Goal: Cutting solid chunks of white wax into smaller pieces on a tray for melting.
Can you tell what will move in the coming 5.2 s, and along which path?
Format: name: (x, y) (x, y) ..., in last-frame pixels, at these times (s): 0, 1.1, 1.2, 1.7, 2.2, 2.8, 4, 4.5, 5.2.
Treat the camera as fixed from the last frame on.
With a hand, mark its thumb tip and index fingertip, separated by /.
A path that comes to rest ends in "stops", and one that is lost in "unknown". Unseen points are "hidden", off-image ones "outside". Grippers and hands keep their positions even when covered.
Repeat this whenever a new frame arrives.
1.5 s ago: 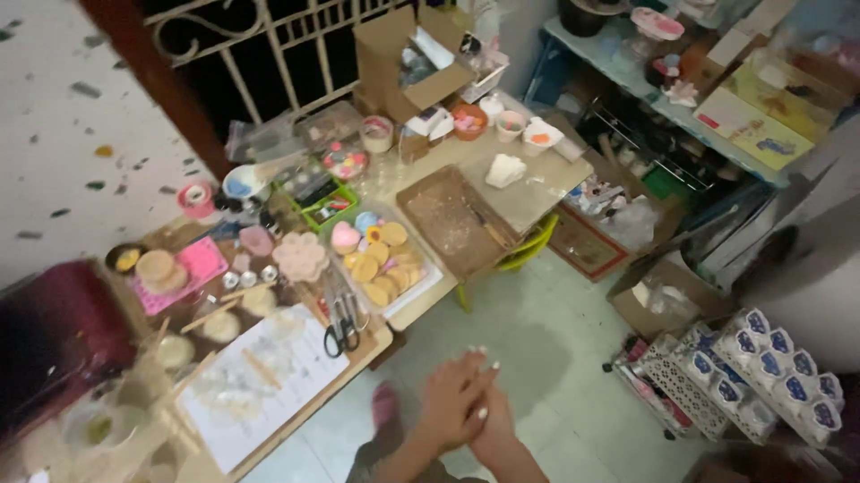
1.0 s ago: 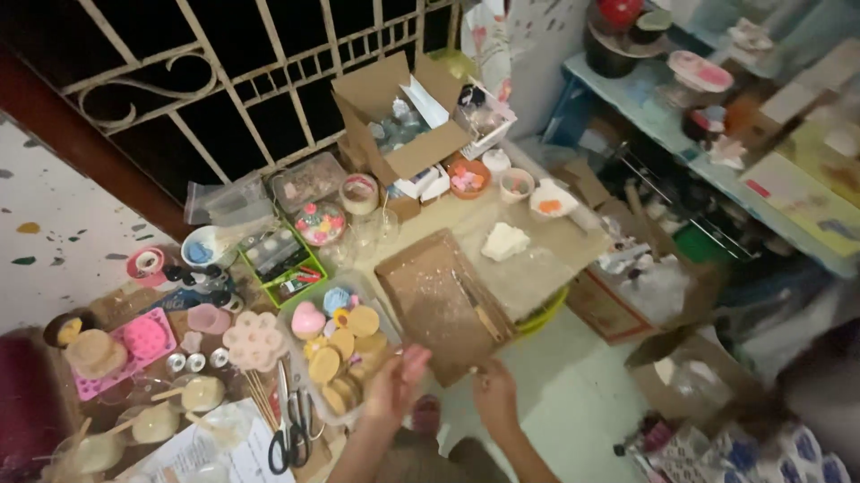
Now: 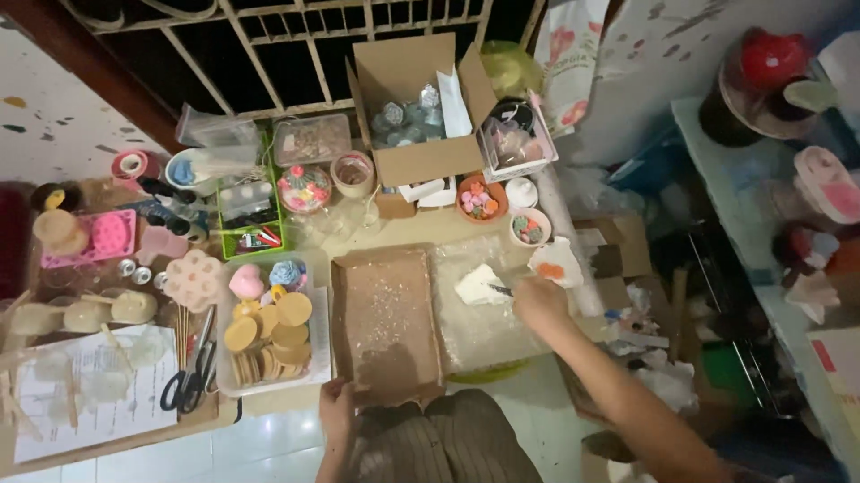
white wax block: (480, 286) (480, 274) (442, 287) (379, 325) (377, 326) (380, 318) (375, 313) stops
knife with wooden handle: (511, 293) (530, 278) (489, 287) hidden hidden hidden (426, 354) (403, 346) (403, 346)
clear plastic sheet: (486, 311) (486, 311) (486, 311) (486, 311) (486, 311) (486, 311) (486, 311) (467, 313) (533, 286)
left hand: (348, 384)/(342, 379) (333, 392)/(333, 391) (337, 394)/(335, 390) (384, 350)/(372, 324) (386, 343)/(371, 307) (381, 333)/(387, 307) (366, 349)/(366, 347) (430, 376)/(439, 389) (483, 341)/(478, 335)
right hand: (523, 297)/(526, 298) (547, 287)/(543, 278) (511, 292)/(508, 288) (391, 314)/(394, 308) (387, 310)/(386, 307) (390, 310)/(392, 302) (439, 370)/(448, 352) (500, 345)/(502, 341) (594, 331)/(575, 317)

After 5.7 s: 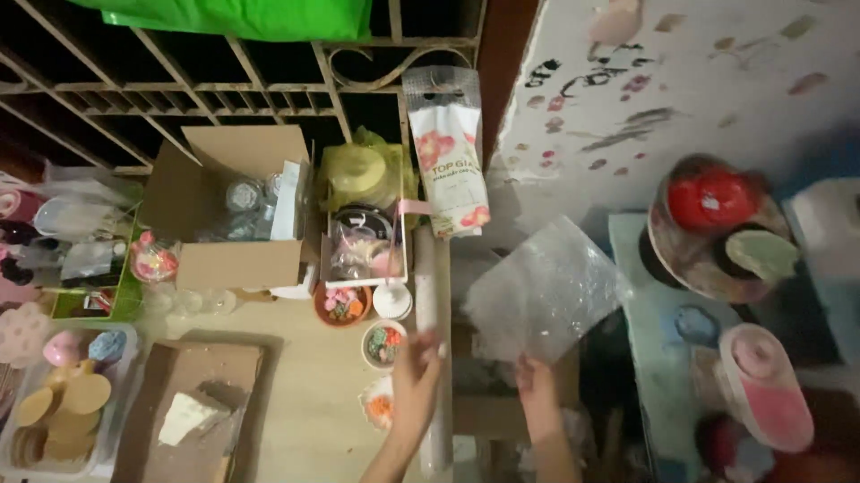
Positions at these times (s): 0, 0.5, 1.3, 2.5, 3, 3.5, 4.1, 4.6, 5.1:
knife with wooden handle: (228, 460) (228, 460) (228, 460) hidden hidden hidden hidden hidden (198, 459)
clear plastic sheet: (544, 295) (500, 290) (500, 290) (500, 290) (500, 290) (500, 290) (500, 290) hidden hidden
white paper tissue: hidden hidden hidden hidden (471, 240) (457, 342) (136, 420) outside (97, 445)
left hand: (438, 357)/(429, 339) (363, 379)/(383, 368) (183, 445)/(200, 443) unknown
right hand: (530, 360)/(531, 354) (484, 332)/(488, 327) (284, 423)/(293, 406) (451, 326)/(454, 315) (471, 242)/(475, 237) (470, 354)/(467, 352) outside/(146, 462) outside outside

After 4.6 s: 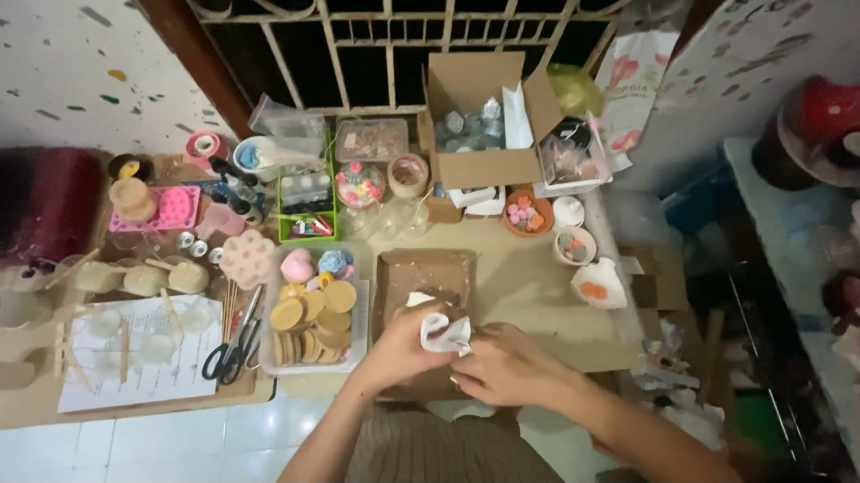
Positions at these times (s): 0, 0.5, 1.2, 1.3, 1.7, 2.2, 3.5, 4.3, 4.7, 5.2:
white wax block: (421, 301) (421, 301) (423, 312) (425, 309) (425, 314) (410, 315) (417, 311) (414, 309) stops
knife with wooden handle: hidden (454, 346) (460, 345) (464, 341) (456, 343) (454, 326) (449, 331) (440, 328) (439, 328) (438, 317)
white paper tissue: (445, 334) (401, 323) (387, 304) (392, 302) (394, 314) (386, 321) (389, 304) stops
left hand: (455, 355)/(445, 334) (403, 338)/(400, 325) (410, 330)/(400, 307) (414, 337)/(406, 312) (417, 349)/(410, 321) (414, 356)/(405, 327) (394, 338)/(404, 320) stops
right hand: (459, 385)/(466, 374) (437, 383)/(441, 380) (447, 367)/(455, 371) (452, 374)/(460, 376) (454, 374)/(460, 357) (455, 354)/(460, 331) (449, 357)/(457, 345) (442, 365)/(445, 361) (437, 352)/(443, 355) (443, 343)/(445, 341)

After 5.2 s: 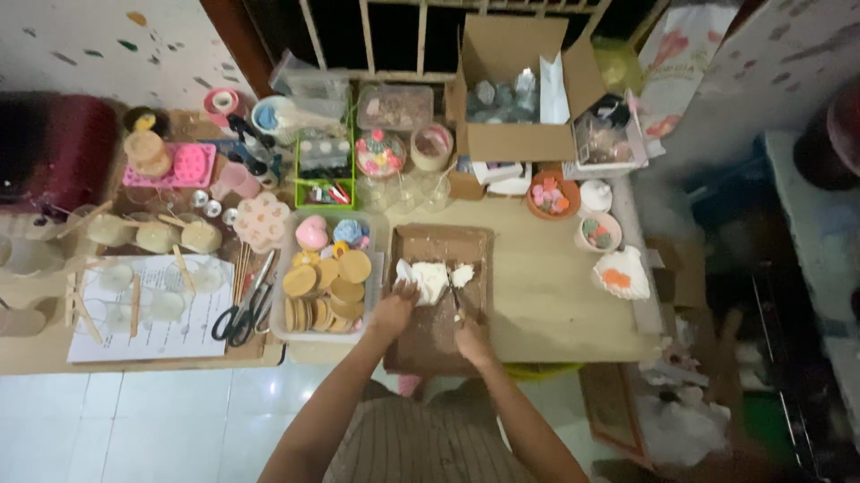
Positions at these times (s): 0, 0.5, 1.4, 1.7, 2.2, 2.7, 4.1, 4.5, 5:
knife with wooden handle: (454, 295) (481, 312) (460, 298) (458, 290) (449, 292) (453, 296) (459, 296) (463, 292) (463, 317)
right hand: (459, 321)/(461, 319) (478, 339)/(482, 341) (468, 328)/(473, 331) (461, 326)/(464, 333) (447, 312)/(450, 322) (455, 314)/(458, 320) (464, 324)/(467, 328) (465, 322)/(464, 323) (470, 346)/(474, 349)

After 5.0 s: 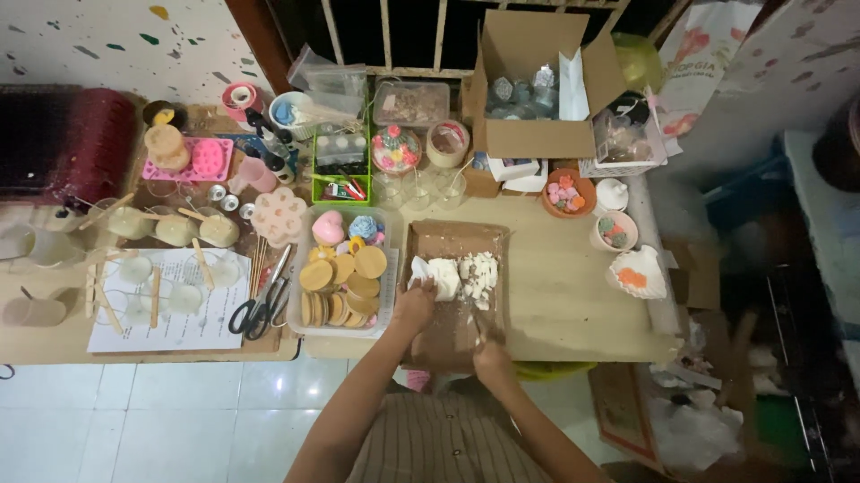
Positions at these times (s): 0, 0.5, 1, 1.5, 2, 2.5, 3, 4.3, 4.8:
knife with wooden handle: (474, 317) (466, 294) (462, 292) (456, 292) (456, 291) (456, 292) (458, 292) (483, 301) (481, 288)
right hand: (482, 346)/(485, 349) (473, 322)/(479, 327) (468, 315)/(473, 326) (459, 315)/(463, 328) (467, 316)/(469, 325) (462, 313)/(464, 328) (470, 320)/(473, 335) (492, 314)/(501, 333) (499, 306)/(510, 318)

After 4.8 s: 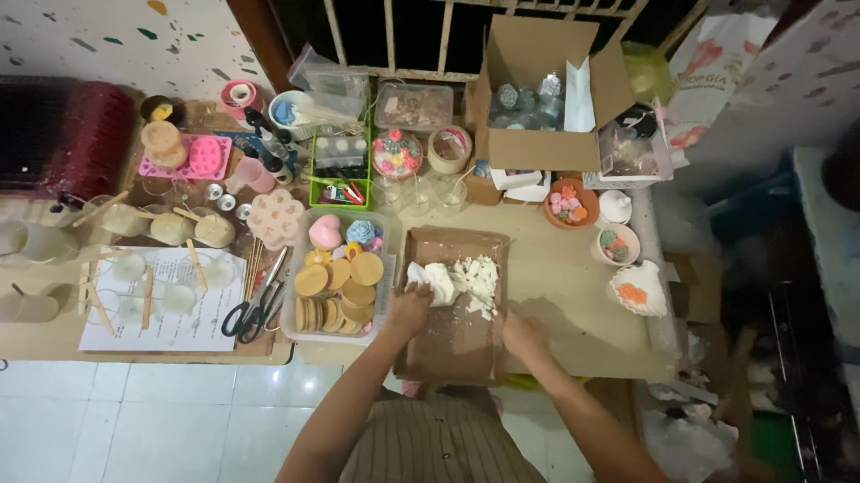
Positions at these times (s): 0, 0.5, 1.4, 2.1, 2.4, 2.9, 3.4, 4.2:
knife with wooden handle: (480, 298) (486, 294) (476, 288) (477, 284) (483, 290) (484, 300) (470, 313) (452, 312)
right hand: (498, 317)/(509, 329) (495, 312)/(498, 329) (480, 301)/(478, 321) (484, 300)/(486, 317) (493, 318)/(496, 338) (504, 320)/(509, 333) (479, 335)/(475, 325) (461, 340)/(462, 354)

